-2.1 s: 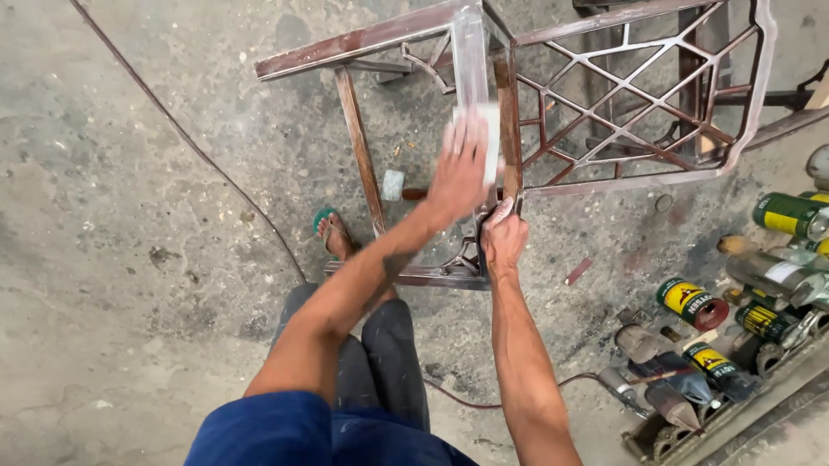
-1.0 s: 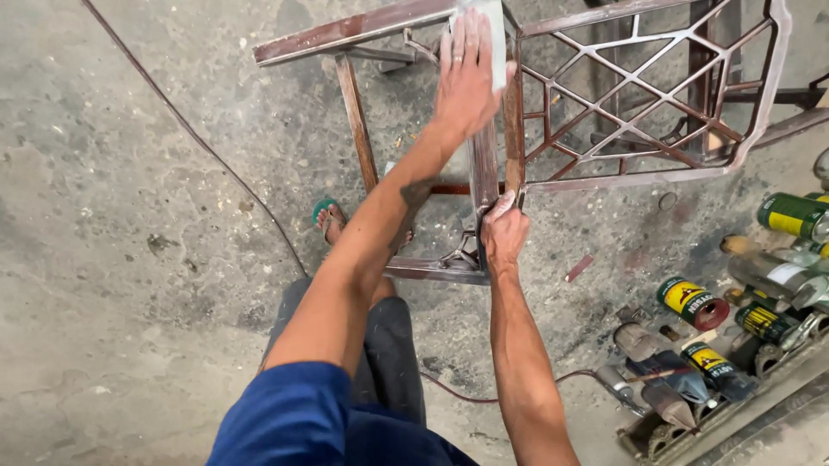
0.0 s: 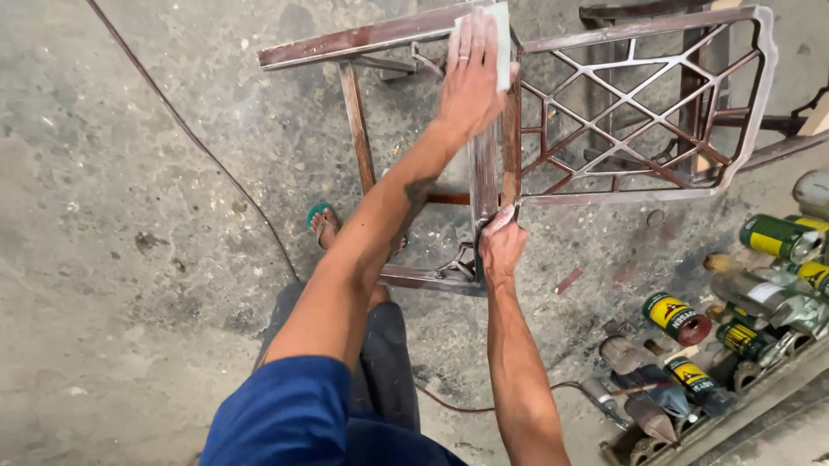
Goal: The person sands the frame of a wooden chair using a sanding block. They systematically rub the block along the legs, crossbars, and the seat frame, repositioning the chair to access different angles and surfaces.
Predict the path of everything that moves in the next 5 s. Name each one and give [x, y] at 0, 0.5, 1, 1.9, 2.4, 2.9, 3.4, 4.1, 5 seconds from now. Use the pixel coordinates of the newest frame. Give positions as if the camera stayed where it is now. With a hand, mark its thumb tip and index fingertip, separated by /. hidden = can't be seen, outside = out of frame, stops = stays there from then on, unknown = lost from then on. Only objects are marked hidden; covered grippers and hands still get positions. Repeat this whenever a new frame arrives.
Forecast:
wooden chair frame with lattice back: [509, 145] [496, 148] [501, 152] [498, 162] [498, 162] [498, 162] [498, 162] [498, 162] [484, 162]
white folded sandpaper pad: [484, 45] [365, 231] [283, 289] [386, 329] [374, 369] [139, 321] [231, 295] [295, 198] [514, 255]
left hand: [504, 74]/[491, 20] [374, 245]/[370, 225] [285, 290]/[286, 281] [367, 316]/[353, 329] [239, 286]/[253, 273] [136, 318]/[138, 266] [204, 337]/[211, 274] [291, 173]/[289, 184] [466, 159]/[499, 109]
right hand: [509, 208]/[497, 233] [478, 194]/[510, 177] [473, 19]/[508, 32] [393, 320]/[385, 305] [370, 387]/[379, 329] [105, 329]/[147, 280] [272, 257]/[273, 247] [271, 197]/[295, 201] [504, 252]/[544, 251]

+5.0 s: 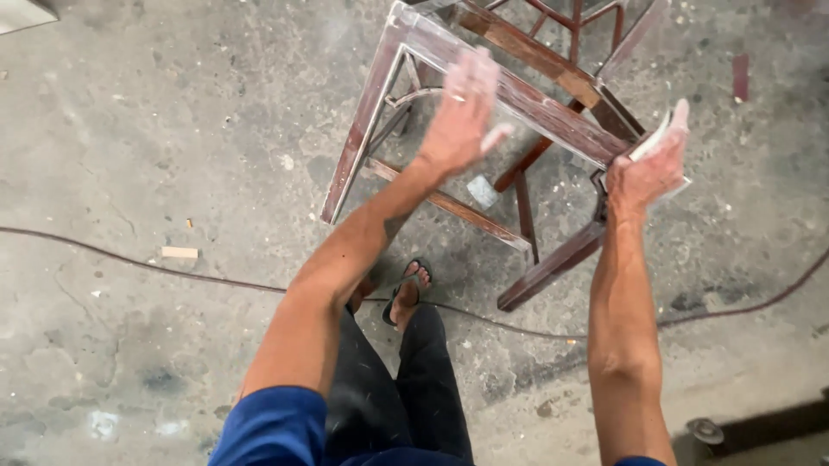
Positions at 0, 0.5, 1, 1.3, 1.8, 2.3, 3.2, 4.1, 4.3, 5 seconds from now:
wooden chair frame with lattice back: [531, 104] [510, 101] [506, 123] [497, 136] [508, 130] [512, 125] [504, 125] [510, 119] stops
white folded sandpaper pad: [655, 140] [638, 150] [655, 151] [622, 176] [651, 153] [579, 160] [537, 101] [520, 106] [492, 99] [485, 85]
left hand: [514, 125]/[495, 60] [399, 70]/[364, 25] [387, 90]/[367, 87] [391, 97]/[374, 88] [390, 88]/[374, 77] [395, 90]/[376, 78] [392, 87]/[377, 75] [390, 82]/[374, 77] [389, 84]/[375, 77] [388, 89]/[373, 78]
right hand: [642, 149]/[685, 104] [642, 138]/[662, 114] [648, 140]/[663, 136] [621, 163]/[639, 144] [650, 156]/[675, 143] [558, 183]/[587, 148] [528, 131]/[533, 88] [497, 126]/[518, 88] [494, 134]/[483, 81] [479, 112]/[465, 71]

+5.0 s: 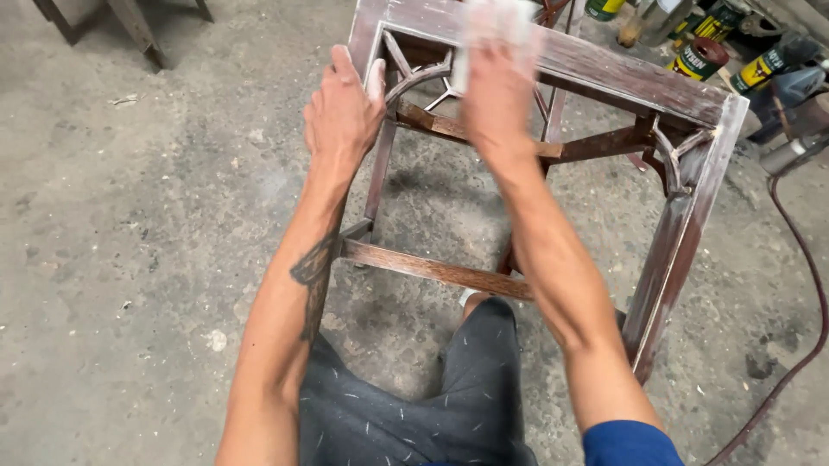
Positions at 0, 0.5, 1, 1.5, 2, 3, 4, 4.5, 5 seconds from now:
wooden chair frame with lattice back: [518, 129] [516, 134] [505, 141] [503, 147] [502, 141] [512, 141] [510, 140] [506, 139] [503, 138]
white folded sandpaper pad: [492, 39] [442, 26] [419, 18] [427, 24] [418, 35] [432, 38] outside stops
right hand: [492, 80]/[462, 36] [416, 81]/[416, 26] [458, 57]/[385, 10] [452, 39]/[404, 10] [399, 81]/[408, 11] [441, 88]/[435, 23] [414, 33]/[404, 12] [405, 25]/[413, 23] [417, 36]/[410, 29]

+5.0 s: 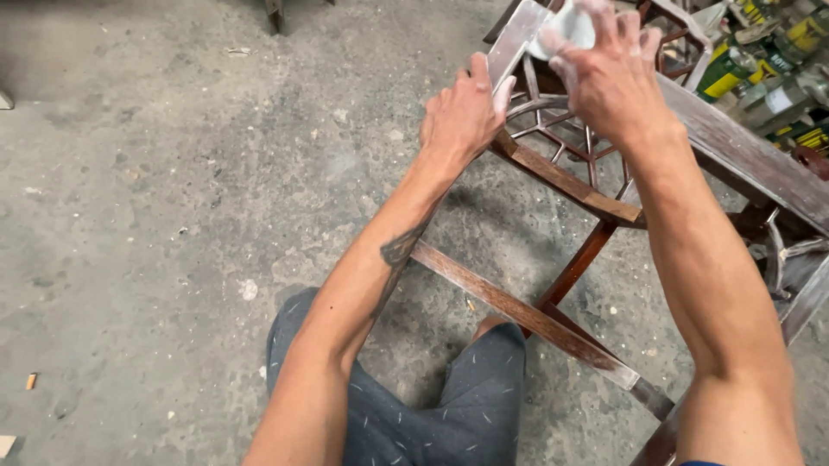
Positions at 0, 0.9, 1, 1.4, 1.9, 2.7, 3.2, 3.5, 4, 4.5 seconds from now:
wooden chair frame with lattice back: [606, 184] [608, 184] [607, 185] [606, 184] [606, 180] [616, 186] [633, 199] [616, 196] [633, 199] [619, 193]
white folded sandpaper pad: [563, 32] [568, 28] [564, 31] [568, 38] [554, 20] [801, 66] [771, 117] [766, 117] [761, 119] [758, 117]
left hand: [510, 79]/[484, 78] [511, 80]/[485, 77] [510, 80]/[484, 76] [510, 78]/[485, 80] [510, 77]/[485, 77] [509, 78]/[479, 77] [564, 77]/[540, 18] [701, 173]/[705, 107] [551, 49]/[520, 33] [655, 139]/[655, 81]
right hand: [558, 64]/[549, 56] [562, 57]/[547, 41] [558, 65]/[548, 53] [566, 73]/[548, 56] [564, 42]/[548, 25] [799, 93]/outside [762, 135]/[783, 109] [760, 131]/[774, 113] [756, 134]/[774, 108] [750, 135]/[771, 111]

